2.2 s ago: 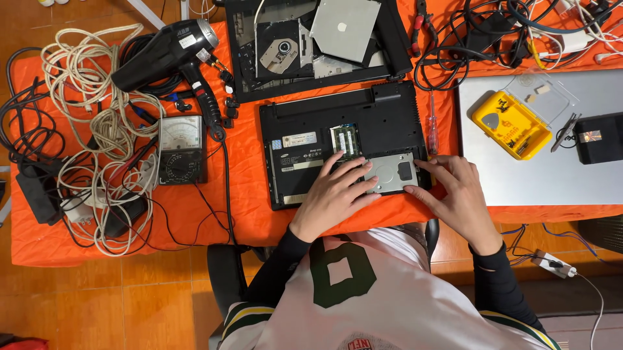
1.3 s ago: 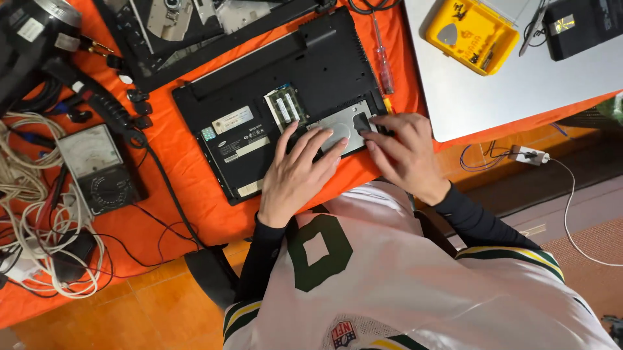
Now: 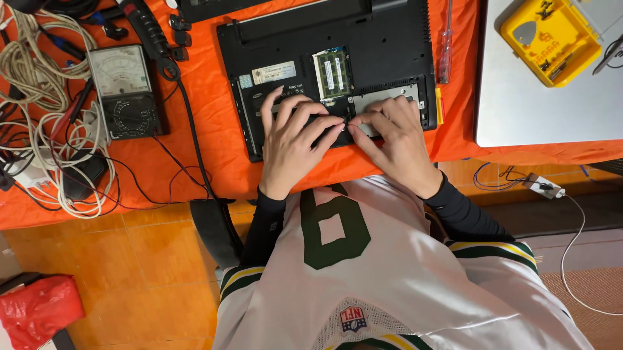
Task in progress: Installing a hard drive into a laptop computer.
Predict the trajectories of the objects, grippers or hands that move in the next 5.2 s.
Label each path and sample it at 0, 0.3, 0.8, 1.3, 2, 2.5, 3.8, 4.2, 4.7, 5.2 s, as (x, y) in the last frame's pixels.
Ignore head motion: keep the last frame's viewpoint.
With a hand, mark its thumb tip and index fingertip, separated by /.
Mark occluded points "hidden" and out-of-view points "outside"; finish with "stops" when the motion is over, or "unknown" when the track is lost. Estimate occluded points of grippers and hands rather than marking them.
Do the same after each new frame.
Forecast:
silver hard drive in metal caddy: (386, 110) (386, 114) (388, 116) (389, 116) (392, 118) hidden (396, 122) stops
left hand: (340, 126)/(334, 121) (339, 127)/(336, 122) (330, 126)/(330, 116) (337, 132)/(324, 108) (346, 139)/(321, 98) stops

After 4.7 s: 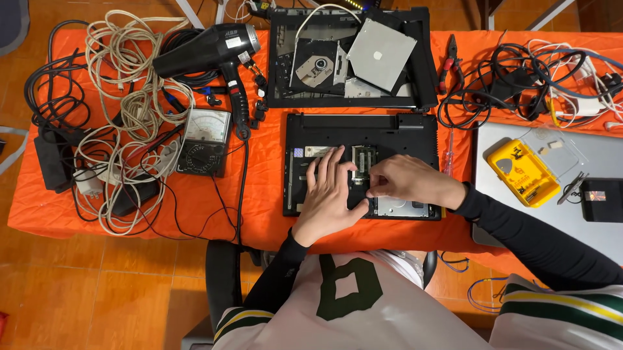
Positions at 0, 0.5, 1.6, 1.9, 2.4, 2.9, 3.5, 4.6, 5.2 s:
left hand: (364, 201)/(351, 169) (365, 201)/(349, 167) (366, 200)/(349, 168) (366, 202)/(350, 167) (368, 201)/(351, 167) (371, 194)/(353, 162) (366, 199)/(361, 181) (361, 213)/(359, 202) (364, 213)/(364, 199)
right hand: (371, 197)/(379, 190) (370, 198)/(379, 192) (372, 200)/(383, 190) (373, 198)/(384, 192) (374, 199)/(382, 191) (377, 191)/(384, 186) (375, 187)/(385, 180) (367, 193)/(376, 185) (463, 183)/(462, 179)

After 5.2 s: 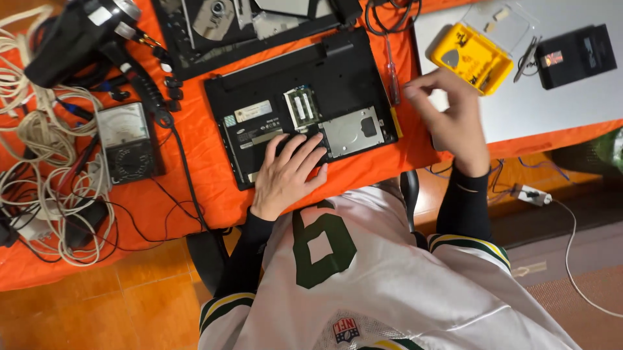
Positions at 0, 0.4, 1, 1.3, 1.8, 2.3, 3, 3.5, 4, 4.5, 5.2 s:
yellow and red handled screwdriver: (395, 119) (395, 119) (395, 119) (395, 119) (395, 119) (395, 119) (395, 119) (395, 119) (403, 113) (412, 125) (566, 131)
left hand: (322, 163)/(318, 150) (321, 159)/(323, 144) (322, 162)/(321, 148) (323, 166)/(324, 151) (326, 167)/(320, 151) (328, 171)/(322, 154) (333, 168)/(327, 151) (335, 169)/(323, 145) (335, 175)/(324, 143) (337, 182)/(328, 152) (322, 190)/(315, 167)
right hand: (407, 98)/(406, 93) (428, 108)/(431, 107) (420, 109)/(424, 107) (461, 101)/(464, 99) (510, 87)/(508, 87) (494, 78)/(494, 72) (515, 82)/(511, 72) (503, 86)/(497, 78) (407, 121)/(417, 112) (413, 138)/(422, 123) (581, 140)/(569, 129)

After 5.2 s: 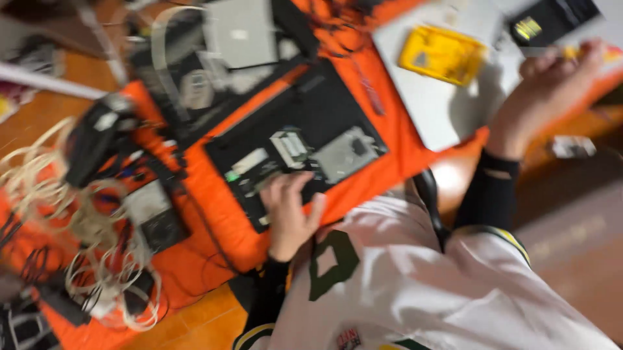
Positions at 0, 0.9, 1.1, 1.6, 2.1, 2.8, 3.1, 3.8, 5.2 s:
yellow and red handled screwdriver: (574, 53) (512, 50) (507, 62) (500, 68) (510, 61) (525, 59) (418, 104) (375, 127) (370, 136)
tiny screw: hidden hidden hidden hidden hidden hidden (291, 134) (294, 147) (297, 144)
left hand: (320, 194)/(308, 175) (409, 51)/(411, 53) (407, 53)/(406, 54) (408, 54)/(404, 58) (417, 52)/(408, 49) (317, 102)/(314, 97) (285, 127)/(281, 129) (283, 145)/(281, 147) (287, 144)/(284, 144)
right hand: (599, 57)/(582, 48) (555, 47)/(540, 47) (548, 61)/(535, 60) (540, 69)/(528, 65) (548, 66)/(538, 59) (577, 54)/(563, 48) (457, 94)/(445, 95) (402, 129)/(398, 117) (385, 147)/(387, 130)

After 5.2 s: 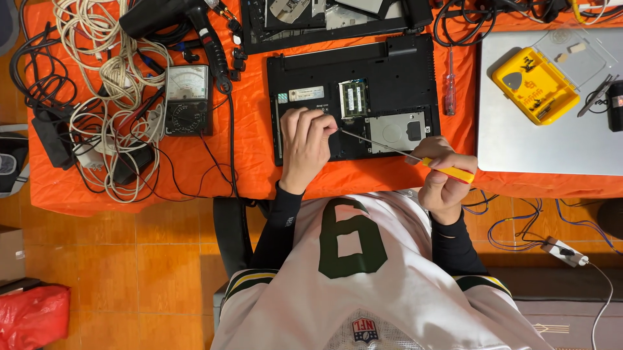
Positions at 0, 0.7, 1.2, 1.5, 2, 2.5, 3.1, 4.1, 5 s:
yellow and red handled screwdriver: (417, 158) (469, 157) (470, 116) (462, 112) (470, 110) (473, 110) (473, 112) (504, 113) (535, 124)
tiny screw: (340, 129) hidden hidden hidden hidden hidden hidden hidden (421, 120)
left hand: (330, 124)/(329, 122) (376, 128)/(379, 122) (421, 132)/(419, 126) (422, 134)/(418, 127) (408, 133)/(420, 122) (410, 134)/(420, 122) (409, 133)/(420, 119) (421, 134)/(424, 125) (411, 122)/(413, 115)
right hand: (431, 175)/(439, 161) (483, 180)/(533, 161) (472, 113)/(497, 95) (465, 111)/(488, 96) (467, 107)/(492, 89) (469, 107)/(496, 83) (479, 107)/(498, 91) (514, 107)/(563, 88) (576, 126)/outside

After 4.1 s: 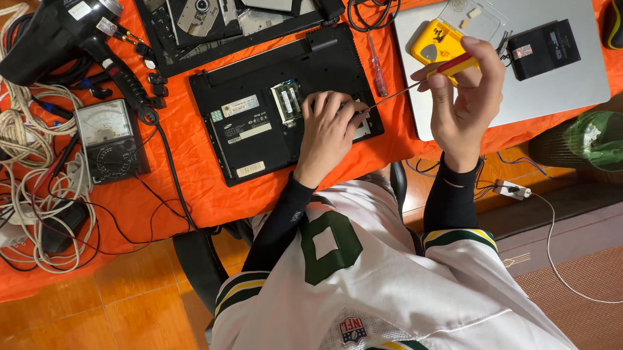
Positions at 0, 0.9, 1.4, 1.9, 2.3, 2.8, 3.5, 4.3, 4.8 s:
yellow and red handled screwdriver: (426, 79) (453, 84) (452, 86) (446, 90) (452, 92) (438, 96) (431, 91) (418, 89) (416, 90)
left hand: (361, 116)/(361, 108) (349, 107)/(349, 99) (350, 106)/(349, 99) (351, 109)/(351, 101) (360, 112)/(358, 105) (364, 118)/(367, 100) (372, 134)/(363, 93) (371, 134)/(359, 92) (368, 142)/(356, 95)
right hand: (433, 71)/(467, 46) (484, 78)/(531, 59) (483, 81)/(528, 63) (468, 86)/(518, 68) (470, 88)/(528, 62) (448, 91)/(493, 67) (435, 88)/(475, 64) (420, 88)/(460, 61) (421, 93)/(433, 81)

